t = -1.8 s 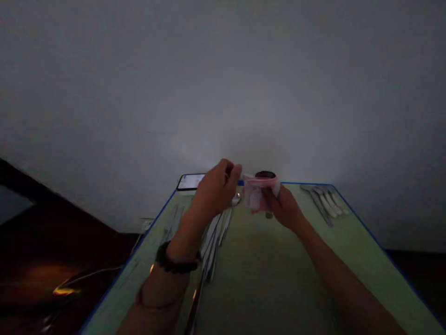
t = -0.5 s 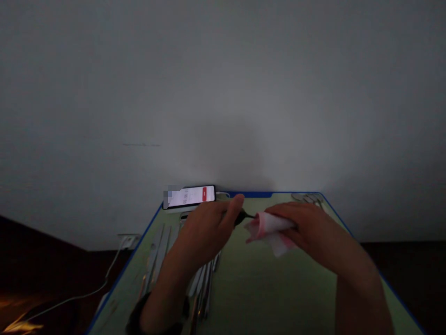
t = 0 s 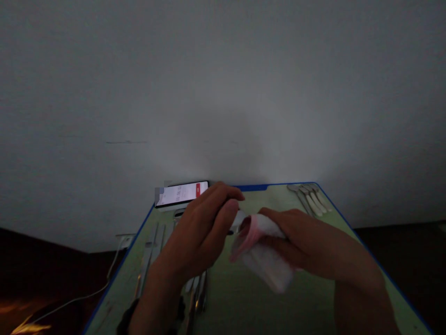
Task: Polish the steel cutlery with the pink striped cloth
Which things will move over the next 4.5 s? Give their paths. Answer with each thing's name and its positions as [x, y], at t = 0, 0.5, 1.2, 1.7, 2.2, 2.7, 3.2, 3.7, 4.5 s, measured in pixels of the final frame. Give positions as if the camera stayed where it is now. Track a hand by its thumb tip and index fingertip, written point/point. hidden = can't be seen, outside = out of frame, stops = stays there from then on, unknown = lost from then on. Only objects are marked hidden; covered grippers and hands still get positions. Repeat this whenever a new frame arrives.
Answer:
pink and white striped cloth: [263, 248] [279, 257] [280, 252] [275, 235] [285, 248] [266, 226] [261, 216] [257, 207] [269, 237]
steel soup spoon: [245, 226] [253, 236] [255, 233] [252, 221] [255, 221] [245, 206] [241, 204] [238, 204] [249, 214]
left hand: [234, 203]/[243, 206] [252, 256]/[251, 222] [249, 247]/[252, 219] [243, 229]/[245, 212] [244, 229]/[244, 210] [234, 208]/[232, 202] [226, 198]/[225, 210] [234, 204]/[234, 210] [245, 220]/[245, 208]
right hand: [266, 243]/[257, 237] [273, 247]/[269, 249] [272, 242]/[264, 238] [276, 213]/[268, 217] [272, 226]/[255, 214] [272, 276]/[253, 200] [269, 220]/[257, 199] [264, 214]/[252, 204] [257, 220]/[254, 214]

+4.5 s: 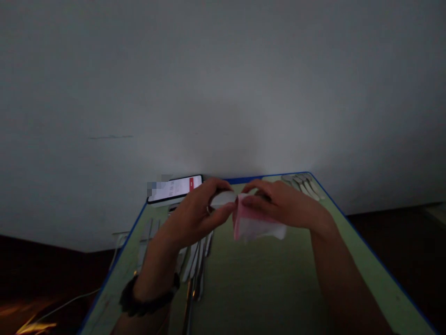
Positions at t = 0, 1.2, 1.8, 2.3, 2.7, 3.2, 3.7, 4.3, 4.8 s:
pink and white striped cloth: [256, 220] [255, 216] [241, 193] [255, 192] [249, 195] [235, 203] [245, 206] [252, 203] [244, 197]
steel soup spoon: [237, 199] [225, 193] [215, 184] [207, 200] [208, 199] [205, 194] [199, 192] [203, 191] [206, 191]
left hand: [232, 204]/[233, 194] [211, 186]/[217, 197] [202, 173]/[206, 180] [228, 179]/[224, 187] [235, 186]/[215, 193] [232, 187]/[216, 194] [222, 186]/[209, 195] [228, 185]/[215, 194] [239, 191]/[218, 194]
right hand: [244, 203]/[243, 199] [262, 200]/[248, 199] [252, 190]/[251, 193] [256, 177]/[251, 174] [257, 172]/[247, 185] [253, 186]/[245, 180] [284, 202]/[277, 207] [269, 173]/[263, 180] [246, 181]/[241, 185]

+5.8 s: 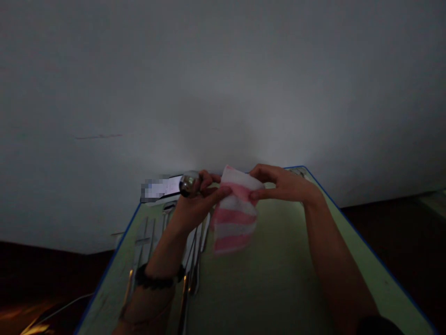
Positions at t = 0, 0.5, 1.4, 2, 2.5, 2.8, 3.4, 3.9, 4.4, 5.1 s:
pink and white striped cloth: [236, 208] [239, 199] [249, 185] [227, 196] [249, 225] [268, 232] [250, 230] [267, 213] [245, 226] [229, 214]
steel soup spoon: [197, 186] [198, 187] [195, 185] [200, 192] [208, 197] [228, 209] [229, 198] [238, 198] [221, 199] [217, 205]
left hand: [229, 191]/[207, 191] [227, 191]/[208, 192] [211, 171]/[209, 188] [215, 178]/[218, 183] [217, 192]/[216, 186] [219, 234]/[232, 212] [222, 211]/[222, 205] [227, 204]/[228, 193] [225, 203]/[225, 212] [213, 202]/[218, 210]
right hand: [254, 199]/[250, 185] [261, 182]/[268, 177] [253, 170]/[250, 169] [234, 172]/[222, 182] [236, 216]/[238, 217] [249, 220]/[260, 225] [231, 207]/[232, 213] [248, 198]/[255, 206] [224, 210]/[228, 208] [229, 212]/[227, 206]

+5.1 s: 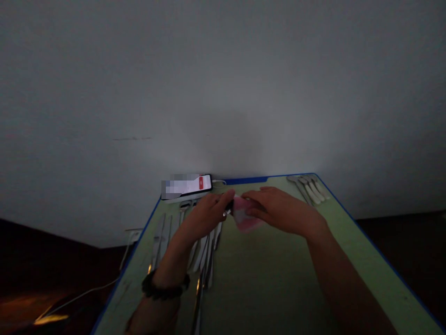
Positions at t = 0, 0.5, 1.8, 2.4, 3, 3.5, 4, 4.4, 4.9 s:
pink and white striped cloth: [246, 213] [260, 209] [247, 184] [234, 187] [237, 194] [247, 221] [249, 225] [254, 236] [263, 226]
steel soup spoon: [234, 204] [239, 201] [229, 184] [230, 175] [233, 184] [231, 201] [237, 201] [237, 201] [240, 205]
left hand: [231, 201]/[234, 209] [228, 192]/[230, 209] [214, 185]/[219, 198] [208, 177]/[214, 195] [215, 181]/[218, 201] [227, 196]/[219, 212] [238, 196]/[229, 217] [238, 204]/[233, 224] [229, 206]/[224, 215]
right hand: [247, 211]/[244, 205] [251, 199]/[256, 203] [257, 173]/[260, 160] [247, 194]/[240, 184] [243, 183]/[250, 161] [237, 210]/[239, 209] [238, 212]/[241, 210] [236, 214]/[240, 211] [246, 210]/[252, 211]

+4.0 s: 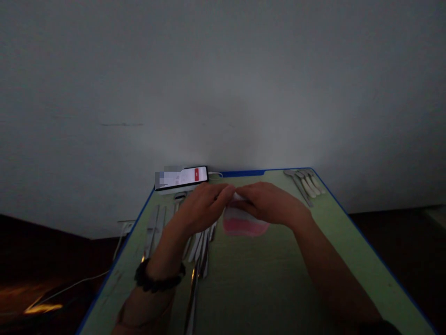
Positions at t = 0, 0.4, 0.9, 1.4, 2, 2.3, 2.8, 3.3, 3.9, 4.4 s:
pink and white striped cloth: [244, 218] [248, 228] [258, 219] [254, 223] [270, 223] [265, 222] [249, 209] [245, 210] [261, 205] [256, 211]
steel soup spoon: [233, 194] [233, 193] [235, 197] [237, 198] [239, 198] [241, 198] [238, 191] [233, 182] [227, 178] [215, 174]
left hand: [233, 188]/[224, 209] [234, 196]/[228, 216] [224, 198]/[219, 207] [242, 200]/[234, 206] [226, 202]/[224, 196] [235, 207]/[236, 194] [232, 201]/[229, 213] [228, 186]/[223, 200] [198, 167]/[203, 176] [216, 175]/[219, 178]
right hand: [233, 205]/[236, 202] [231, 206]/[235, 203] [241, 203]/[248, 204] [239, 205]/[239, 207] [250, 206]/[259, 210] [245, 204]/[254, 209] [244, 194]/[251, 202] [233, 192]/[238, 199] [249, 187]/[253, 196] [244, 187]/[246, 199]

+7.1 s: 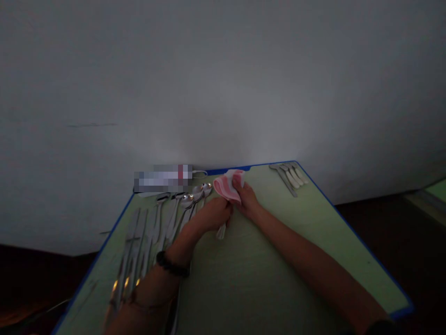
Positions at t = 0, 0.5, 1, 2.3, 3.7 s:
pink and white striped cloth: [229, 185] [245, 188] [243, 186] hidden [231, 187]

